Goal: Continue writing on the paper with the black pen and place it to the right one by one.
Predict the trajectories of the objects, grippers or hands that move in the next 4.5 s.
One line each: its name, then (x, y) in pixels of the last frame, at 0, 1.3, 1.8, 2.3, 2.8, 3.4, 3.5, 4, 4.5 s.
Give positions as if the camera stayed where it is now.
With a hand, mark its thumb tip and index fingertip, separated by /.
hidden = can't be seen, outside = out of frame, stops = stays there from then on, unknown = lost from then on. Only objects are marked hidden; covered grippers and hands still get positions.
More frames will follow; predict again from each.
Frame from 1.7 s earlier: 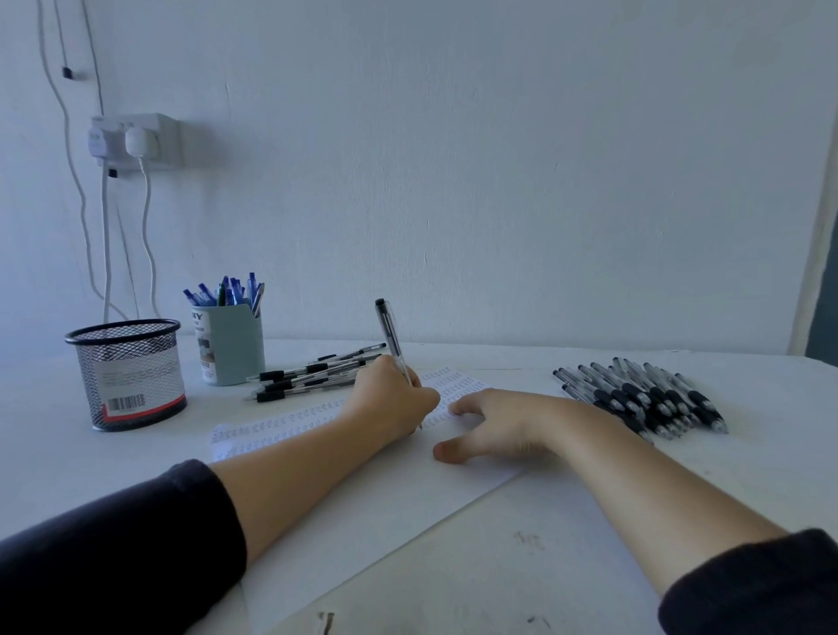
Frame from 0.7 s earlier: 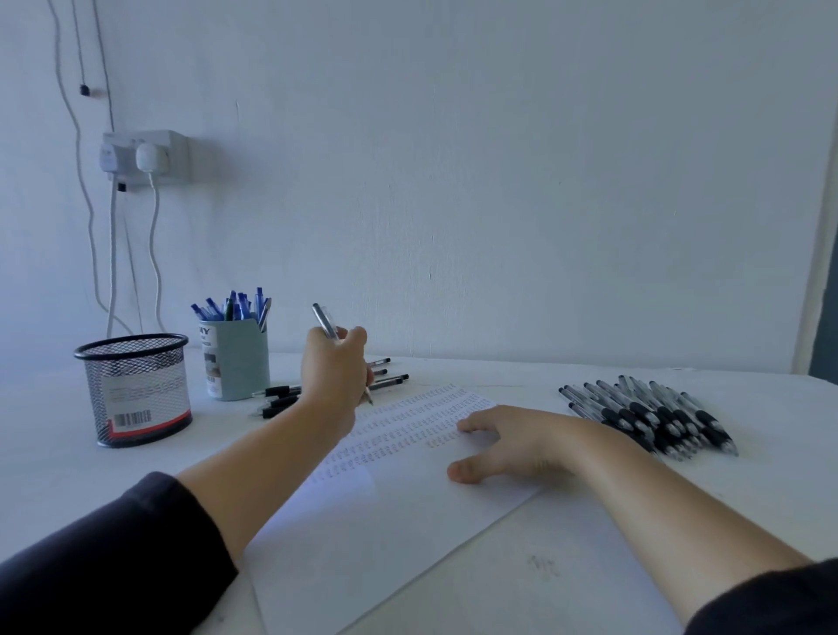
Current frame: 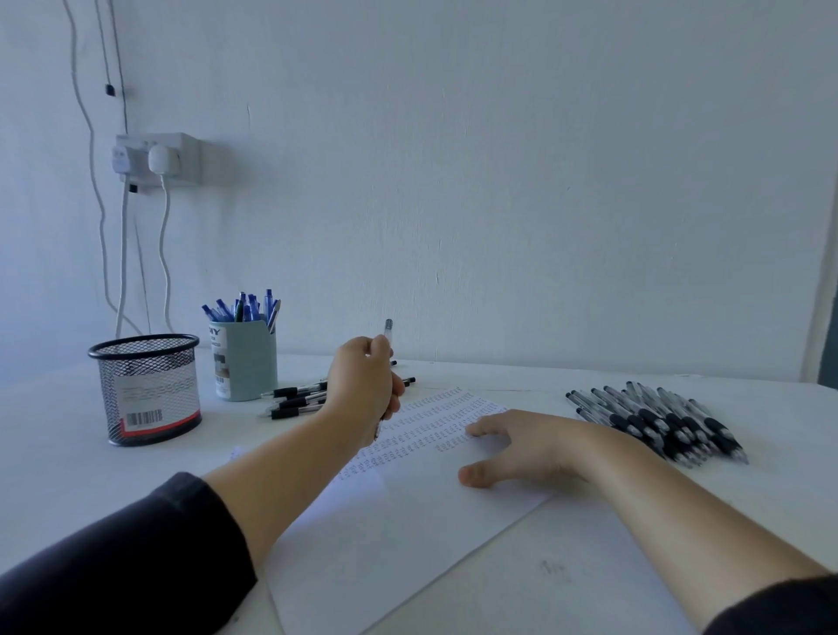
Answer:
black pen: (384, 373) (644, 367) (682, 420) hidden hidden hidden hidden hidden hidden
black pen: hidden hidden hidden hidden (325, 404) (339, 353) (346, 359) (351, 373) (367, 378)
left hand: (375, 343)/(392, 355) (434, 380)/(430, 362) (431, 388)/(439, 381) (419, 377)/(433, 380) (322, 396)/(339, 403) (351, 350)/(350, 347) (382, 360)/(354, 361) (415, 382)/(370, 381) (381, 362)/(394, 343)
right hand: (452, 476)/(459, 422) (658, 375)/(645, 373) (667, 405)/(687, 424) (459, 397)/(468, 387) (432, 463)/(439, 426) (436, 465)/(441, 425) (435, 466)/(441, 426) (436, 466)/(442, 425) (442, 473)/(450, 414)

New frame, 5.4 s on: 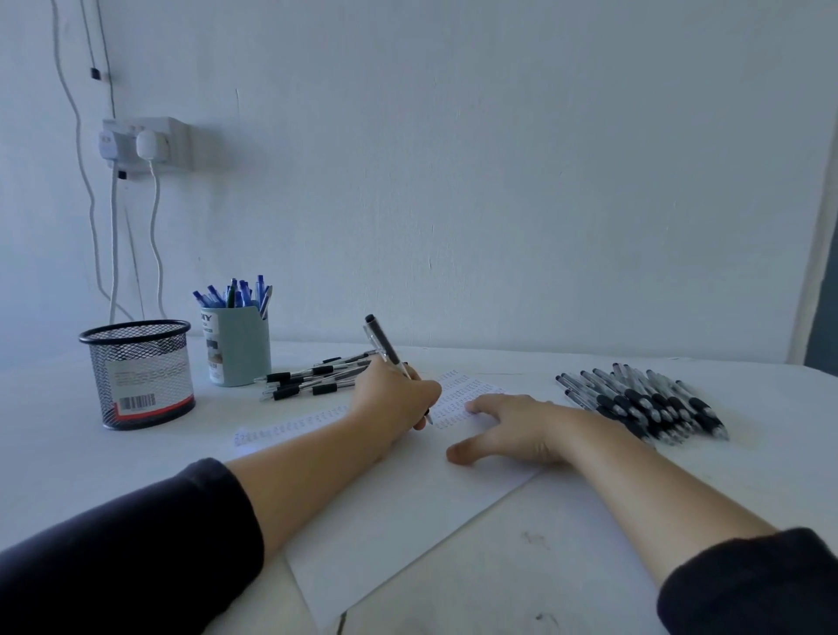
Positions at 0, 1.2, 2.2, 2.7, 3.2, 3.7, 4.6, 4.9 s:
black pen: (398, 367) (402, 368) (407, 368) (407, 368) (363, 343) (377, 358) (434, 363) (578, 349)
left hand: (422, 395)/(426, 399) (421, 397)/(425, 402) (428, 399)/(429, 406) (429, 397)/(431, 403) (388, 356)/(393, 352) (371, 333)/(391, 346) (418, 345)/(400, 332) (421, 364)/(412, 348)
right hand: (444, 452)/(457, 401) (444, 453)/(458, 401) (443, 454)/(457, 402) (443, 455)/(458, 401) (445, 453)/(456, 404) (451, 450)/(459, 405) (453, 380)/(451, 383) (593, 349)/(585, 355)

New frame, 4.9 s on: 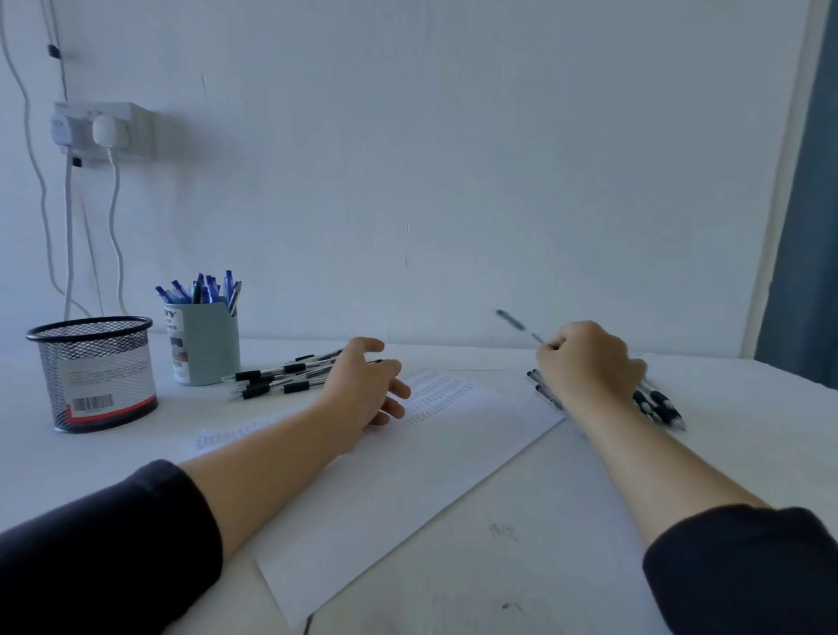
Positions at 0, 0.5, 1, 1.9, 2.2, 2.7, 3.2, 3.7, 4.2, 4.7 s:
black pen: (547, 346) (639, 394) hidden hidden hidden hidden hidden hidden hidden hidden
black pen: hidden hidden hidden (299, 375) (296, 374) (311, 342) (310, 349) (349, 336) (373, 362) (377, 364)
left hand: (394, 361)/(385, 345) (394, 372)/(402, 365) (370, 351)/(385, 352) (289, 380)/(301, 381) (282, 367)/(296, 370) (372, 354)/(330, 344) (375, 361)/(330, 358) (369, 299)/(377, 358) (398, 394)/(400, 397) (395, 394)/(400, 398)
right hand: (562, 345)/(555, 351) (630, 384)/(645, 396) (422, 386)/(427, 368) (389, 449)/(395, 408) (389, 450)/(396, 409) (408, 442)/(414, 402) (405, 445)/(412, 406) (417, 451)/(443, 391) stops

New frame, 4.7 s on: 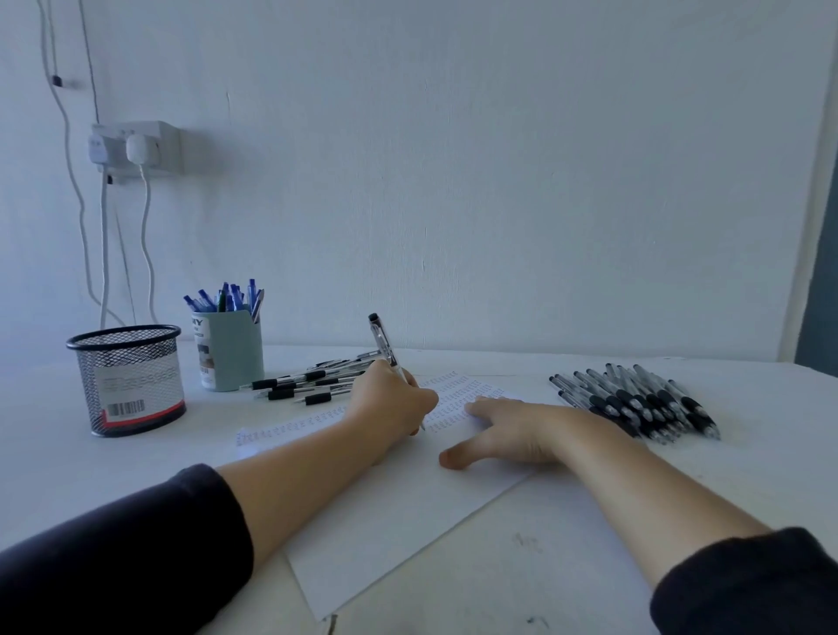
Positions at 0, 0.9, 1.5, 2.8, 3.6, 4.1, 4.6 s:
black pen: (397, 369) (398, 371) (398, 371) (352, 341) (380, 355) (420, 367) (616, 339)
left hand: (415, 399)/(420, 404) (419, 401)/(422, 408) (422, 401)/(424, 408) (380, 355)/(389, 354) (380, 334)/(386, 351) (405, 345)/(402, 351) (422, 366)/(419, 366)
right hand: (436, 457)/(461, 400) (436, 458)/(460, 400) (435, 459)/(461, 402) (442, 452)/(461, 402) (448, 438)/(459, 404) (436, 388)/(441, 399) (627, 340)/(621, 353)

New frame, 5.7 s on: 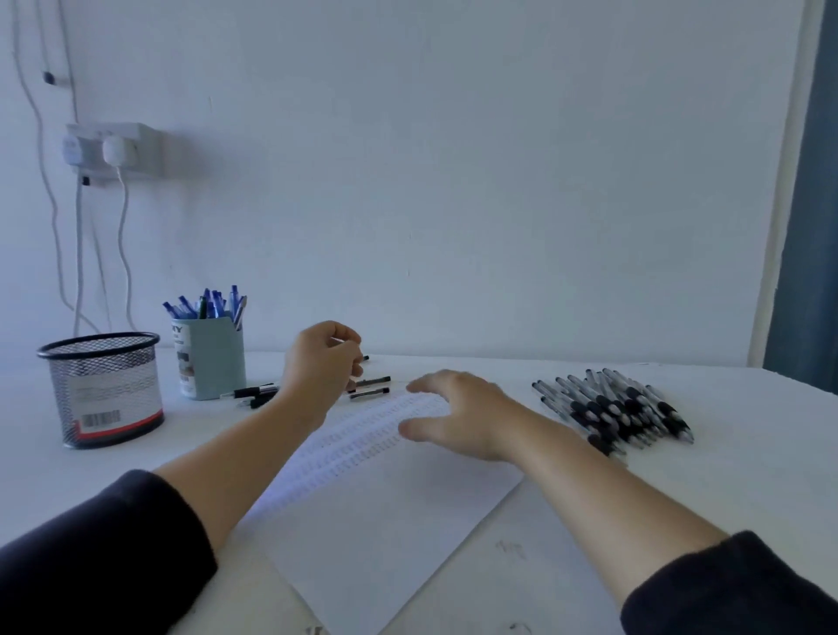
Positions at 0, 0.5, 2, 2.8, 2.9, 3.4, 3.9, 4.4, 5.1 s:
black pen: (343, 397) (329, 397) (328, 361) (373, 378) (373, 377) (376, 378) (380, 379) stops
left hand: (343, 352)/(359, 347) (330, 389)/(342, 384) (362, 343)/(372, 316) (399, 406)/(404, 410) stops
right hand: (395, 422)/(402, 379) (423, 472)/(411, 422) (421, 458)/(453, 406) stops

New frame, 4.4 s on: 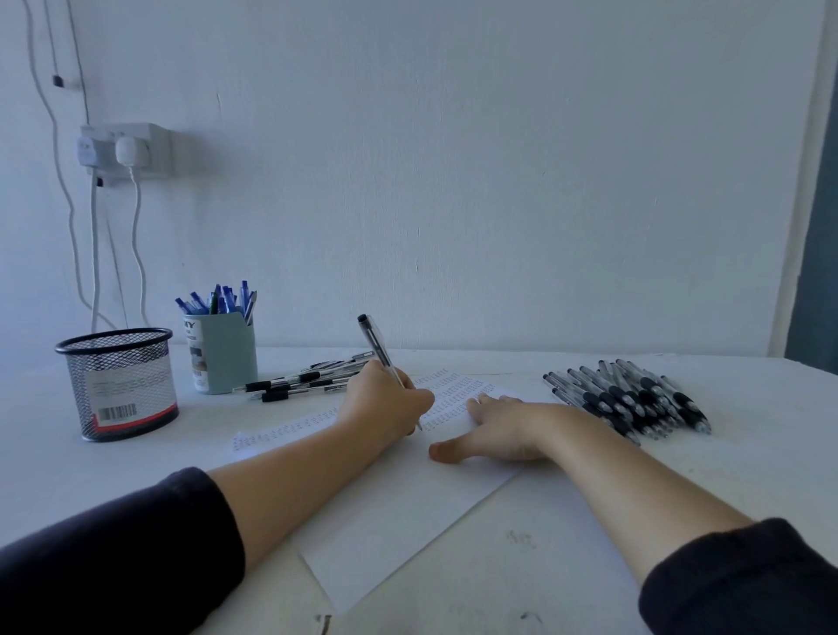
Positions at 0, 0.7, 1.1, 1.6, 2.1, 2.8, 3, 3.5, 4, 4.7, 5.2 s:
black pen: (390, 369) (392, 368) (392, 369) (350, 350) (368, 357) (409, 365) (416, 362) (633, 358) (640, 387) hidden hidden
black pen: hidden hidden hidden hidden hidden (309, 389) (309, 389) (309, 389) (309, 389) (311, 390) (319, 364)
left hand: (415, 398)/(416, 401) (415, 401)/(416, 404) (415, 399)/(417, 403) (361, 334)/(365, 336) (369, 336)/(385, 350) (395, 342)/(382, 336) (404, 343)/(394, 340) (411, 380)/(417, 385) (408, 384)/(419, 390) (310, 386)/(336, 376) (336, 349)/(339, 346)
right hand: (426, 452)/(465, 396) (427, 452)/(464, 396) (427, 452)/(465, 394) (433, 448)/(462, 399) (433, 450)/(461, 395) (434, 375)/(438, 386) (441, 374)/(442, 380) (639, 368)/(639, 370) (626, 375)/(643, 389) (413, 450)/(424, 398) (433, 453)/(440, 403)

